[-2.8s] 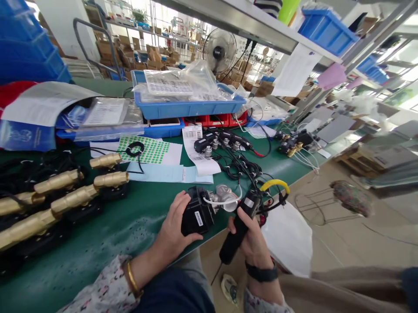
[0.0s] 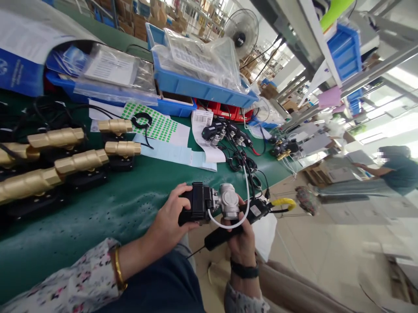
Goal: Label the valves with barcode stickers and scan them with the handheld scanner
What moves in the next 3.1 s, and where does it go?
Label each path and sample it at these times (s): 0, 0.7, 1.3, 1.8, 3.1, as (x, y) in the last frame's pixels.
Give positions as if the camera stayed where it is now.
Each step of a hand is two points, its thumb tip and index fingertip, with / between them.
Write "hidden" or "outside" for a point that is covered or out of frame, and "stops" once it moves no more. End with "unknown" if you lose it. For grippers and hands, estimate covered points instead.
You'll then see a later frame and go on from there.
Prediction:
steel valve with black actuator: (208, 203) (205, 199) (192, 193) stops
black electric screwdriver with yellow-taped cord: (236, 225) (237, 218) (227, 195) (224, 236) (187, 274)
left hand: (194, 220)/(187, 214) (190, 217)/(182, 215) (185, 210)/(183, 176) (186, 207)/(181, 176) (178, 215)/(189, 212)
right hand: (238, 212)/(237, 198) (236, 206)/(234, 190) (221, 186)/(216, 171) (216, 220)/(211, 217) (186, 279)/(187, 236)

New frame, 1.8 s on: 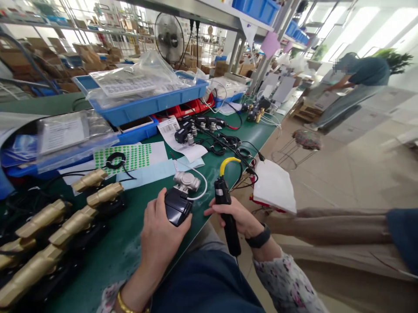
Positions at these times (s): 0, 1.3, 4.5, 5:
black electric screwdriver with yellow-taped cord: (227, 216) (206, 264) (195, 242) (191, 251)
left hand: (184, 211)/(165, 189) (180, 221)/(186, 213) (190, 211)/(187, 186) (187, 218)/(181, 193)
right hand: (213, 207)/(211, 206) (208, 267)/(194, 234) (201, 248)/(199, 204) (198, 252)/(193, 210)

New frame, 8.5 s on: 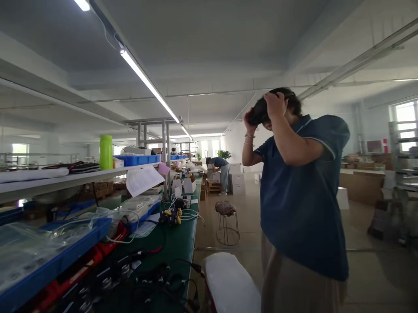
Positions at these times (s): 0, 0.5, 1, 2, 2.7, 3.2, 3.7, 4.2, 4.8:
right hand: (273, 88)/(247, 102) (282, 216)/(275, 220) outside outside outside outside outside unknown

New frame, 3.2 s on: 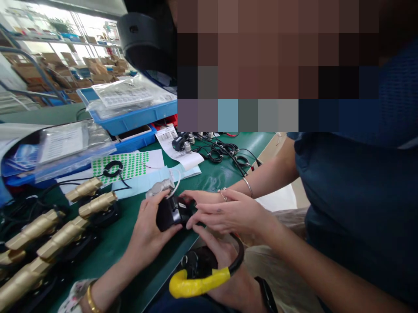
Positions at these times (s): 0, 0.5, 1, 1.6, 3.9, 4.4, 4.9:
steel valve with black actuator: (167, 207) (159, 217) (157, 219) (162, 221) (200, 188) hidden hidden
black electric screwdriver with yellow-taped cord: (199, 263) (143, 279) (136, 277) (161, 288) hidden hidden (180, 187)
brass valve with black actuator: (27, 283) (27, 283) (27, 283) (27, 283) (27, 283) (27, 283) (22, 295)
left hand: (179, 219)/(170, 192) (151, 238)/(143, 206) (146, 242)/(141, 212) (162, 245)/(157, 213) (201, 198)/(200, 181) (153, 245)/(162, 228) outside
right hand: (222, 200)/(198, 215) (227, 187)/(214, 190) (135, 275)/(128, 253) (175, 291)/(156, 236) (208, 210)/(189, 207) unknown

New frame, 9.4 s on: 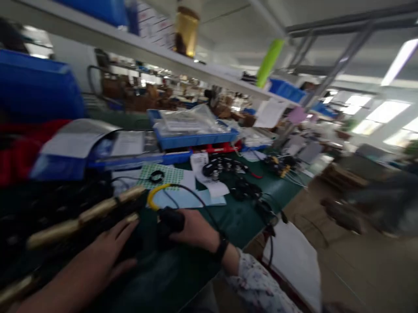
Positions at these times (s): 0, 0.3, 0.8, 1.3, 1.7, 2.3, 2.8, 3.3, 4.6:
black electric screwdriver with yellow-taped cord: (170, 220) (167, 223) (186, 203) (186, 206) (186, 206) (186, 207) (183, 203) (181, 202) (185, 202)
brass valve with black actuator: (165, 237) (162, 237) (179, 217) (178, 219) (178, 218) (179, 218) (178, 217) stops
brass valve with black actuator: (134, 237) (141, 236) (158, 221) (157, 216) (157, 216) (157, 216) (157, 216) (160, 220) (163, 216)
brass valve with black actuator: (131, 197) (131, 197) (131, 197) (131, 197) (131, 197) (139, 188) (127, 231) hidden (140, 223)
brass valve with black actuator: (98, 212) (98, 212) (98, 212) (99, 224) (91, 247) (92, 243) stops
brass valve with black actuator: (56, 237) (56, 237) (56, 237) (48, 255) (41, 273) hidden hidden (16, 277) (16, 277)
left hand: (130, 254)/(137, 224) (141, 248)/(145, 220) (154, 215)/(149, 198) (110, 217)/(101, 214) (105, 221)/(92, 232) (140, 177)/(141, 174) (139, 211)/(135, 218) (159, 235)/(151, 211) outside/(17, 279)
right hand: (170, 236)/(172, 218) (171, 238)/(166, 219) (187, 219)/(186, 206) (187, 220)/(185, 207) (186, 220)/(185, 206) (187, 223)/(185, 208) (186, 221)/(182, 208) (180, 218)/(177, 206) (185, 216)/(183, 205)

